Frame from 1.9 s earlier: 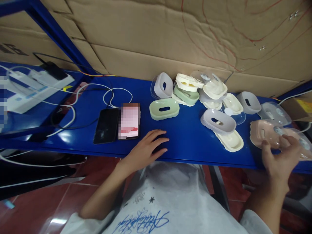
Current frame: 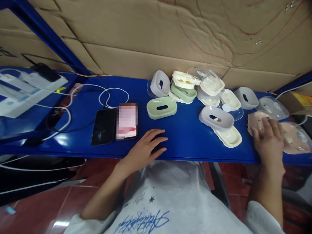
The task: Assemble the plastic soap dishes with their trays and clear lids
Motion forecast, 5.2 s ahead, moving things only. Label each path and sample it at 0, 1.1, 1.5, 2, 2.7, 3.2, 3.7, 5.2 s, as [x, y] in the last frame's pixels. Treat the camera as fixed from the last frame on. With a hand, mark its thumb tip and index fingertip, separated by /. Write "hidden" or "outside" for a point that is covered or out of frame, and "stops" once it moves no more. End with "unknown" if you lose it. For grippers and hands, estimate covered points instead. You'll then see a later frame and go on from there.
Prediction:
lavender slotted soap dish: [216, 118] [179, 120] [186, 130] [185, 133] [182, 136] [183, 136] [181, 134] [240, 94]
cream plastic tray: [229, 136] [189, 136] [189, 142] hidden hidden hidden hidden hidden
clear lid with sticker: [232, 112] [232, 112] [232, 112] [230, 111] [205, 124] [183, 133] [182, 131] [241, 90]
left hand: [164, 148]/[169, 139] [173, 133]/[174, 126] [181, 141]/[184, 135] [179, 144]/[181, 141] [173, 147]/[179, 135] [177, 149]/[181, 128] [176, 148]/[180, 127] [177, 146]/[181, 132]
right hand: [251, 128]/[262, 118] [197, 145]/[191, 134] [193, 146]/[191, 133] [225, 122]/[232, 112] [210, 138]/[211, 121] [190, 150]/[186, 134] [191, 150]/[187, 132] [234, 93]/[246, 83]

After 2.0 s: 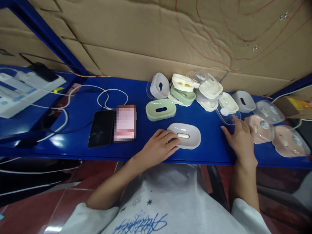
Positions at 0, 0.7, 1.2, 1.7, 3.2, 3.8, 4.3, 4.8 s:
lavender slotted soap dish: [184, 136] [181, 140] [183, 139] [181, 137] [238, 99] [232, 98] stops
clear lid with sticker: [228, 115] [204, 128] [183, 136] [182, 135] [239, 95] [233, 95] stops
left hand: [179, 147]/[180, 144] [172, 150]/[179, 138] [176, 152]/[181, 131] [175, 151]/[179, 130] [176, 149]/[180, 135] [176, 149]/[179, 140] stops
right hand: [224, 126]/[230, 116] [209, 141]/[210, 125] [189, 153]/[185, 137] [190, 154]/[186, 135] [232, 98]/[244, 88] [230, 95]/[237, 90] [238, 93]/[238, 90] unknown

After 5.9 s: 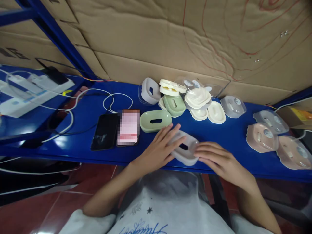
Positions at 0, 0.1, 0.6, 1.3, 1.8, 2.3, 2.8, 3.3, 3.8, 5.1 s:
lavender slotted soap dish: [184, 148] [184, 149] [183, 142] [191, 137] [188, 140] [185, 141] [186, 141] [187, 142] [188, 142] [190, 143]
cream plastic tray: [216, 112] [216, 112] [216, 130] [193, 150] hidden hidden hidden hidden hidden hidden
clear lid with sticker: [217, 87] [217, 87] [217, 87] [217, 87] [217, 87] [217, 87] [226, 91] [188, 140] [188, 141] [189, 142]
left hand: [175, 152]/[185, 139] [172, 153]/[183, 145] [178, 154]/[182, 144] [182, 146]/[188, 139] [171, 141]/[178, 134] [160, 134]/[169, 127] [178, 151]/[185, 141] [180, 153]/[181, 131] [179, 152]/[183, 135] [179, 151]/[184, 137]
right hand: [204, 158]/[194, 153] [207, 145]/[199, 135] [221, 147]/[218, 139] [197, 152]/[195, 140] [195, 155]/[189, 144] [216, 113]/[214, 101] [225, 93]/[229, 92] [187, 155]/[184, 140] [188, 154]/[185, 144] [196, 157]/[194, 142]

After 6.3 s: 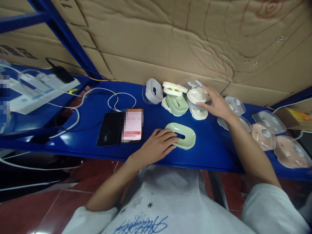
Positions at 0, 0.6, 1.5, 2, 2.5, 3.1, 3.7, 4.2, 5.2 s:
green slotted soap dish: [180, 136] [180, 135] [180, 135] [175, 137] [179, 137] [182, 139] [182, 139] [205, 132] [217, 103]
cream plastic tray: [198, 96] [201, 95] [182, 148] hidden hidden hidden hidden hidden hidden
clear lid with sticker: hidden hidden [212, 101] [212, 101] [215, 99] [222, 89] [182, 137] [207, 128] [218, 101]
left hand: [176, 147]/[180, 142] [176, 146]/[179, 141] [177, 147]/[180, 142] [170, 150]/[173, 140] [172, 149]/[178, 140] [174, 151]/[179, 134] [175, 153]/[178, 126] [175, 153]/[179, 127] [173, 148]/[178, 140]
right hand: [197, 104]/[203, 86] [207, 101]/[205, 97] [189, 152]/[185, 138] [184, 151]/[174, 144] [218, 108]/[215, 93] [214, 105]/[220, 86] [186, 154]/[184, 132] [207, 144]/[214, 123] [203, 114]/[202, 101]

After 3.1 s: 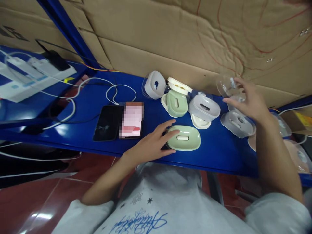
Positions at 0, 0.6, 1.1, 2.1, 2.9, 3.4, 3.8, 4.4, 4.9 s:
green slotted soap dish: [183, 138] [183, 139] [209, 132] [224, 102] stops
clear lid with sticker: [231, 87] [184, 136] [211, 129] [226, 99] stops
lavender slotted soap dish: [204, 107] [204, 107] [204, 107] [203, 106] [190, 128] [189, 123] [179, 135] [181, 139] [180, 138]
cream plastic tray: [201, 122] [201, 122] [201, 122] [201, 122] [181, 141] [178, 143] hidden hidden hidden
cream plastic tray: [178, 88] [178, 88] [178, 88] [178, 88] [178, 88] [178, 88] [178, 88] [178, 88] [173, 83]
left hand: [174, 150]/[180, 133] [175, 152]/[180, 124] [176, 152]/[181, 126] [173, 147]/[178, 138] [182, 154]/[182, 151] [174, 154]/[184, 141] [176, 150]/[180, 136] [174, 149]/[181, 139] [174, 150]/[181, 139]
right hand: [220, 104]/[228, 83] [187, 153]/[186, 131] [209, 145]/[220, 124] [206, 112]/[206, 99] [199, 128]/[195, 116] [191, 138]/[185, 128] [183, 151]/[173, 145] [175, 100]/[175, 87] [177, 98]/[178, 85]

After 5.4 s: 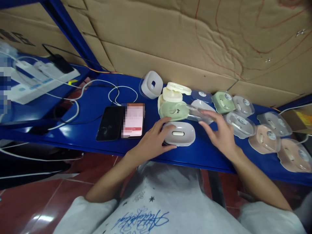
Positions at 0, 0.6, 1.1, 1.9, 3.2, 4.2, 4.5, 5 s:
lavender slotted soap dish: [178, 134] [180, 137] [190, 143] [247, 105] stops
clear lid with sticker: [196, 114] [181, 134] [190, 140] [249, 102] stops
lavender slotted soap dish: [203, 109] [203, 109] [203, 109] [201, 114] [199, 116] stops
green slotted soap dish: [174, 111] [174, 111] [174, 111] [174, 111] [172, 122] [179, 135] [180, 134] [180, 133]
cream plastic tray: [161, 104] [161, 104] [161, 104] [161, 104] [179, 105] [179, 148] [183, 145] [183, 144]
clear lid with sticker: [202, 96] [202, 96] [202, 96] [202, 96] [202, 96] [202, 96] [202, 96] [196, 98]
left hand: [175, 146]/[176, 127] [177, 149]/[179, 127] [177, 156]/[184, 132] [175, 142]/[181, 130] [166, 134]/[169, 130] [175, 147]/[177, 142] [176, 146]/[178, 141] [173, 145]/[179, 140]
right hand: [201, 124]/[201, 110] [189, 150]/[184, 140] [197, 154]/[195, 136] [200, 126]/[196, 118] [190, 125]/[183, 123] [186, 151]/[178, 142] [197, 130]/[187, 124] [195, 106]/[197, 92]

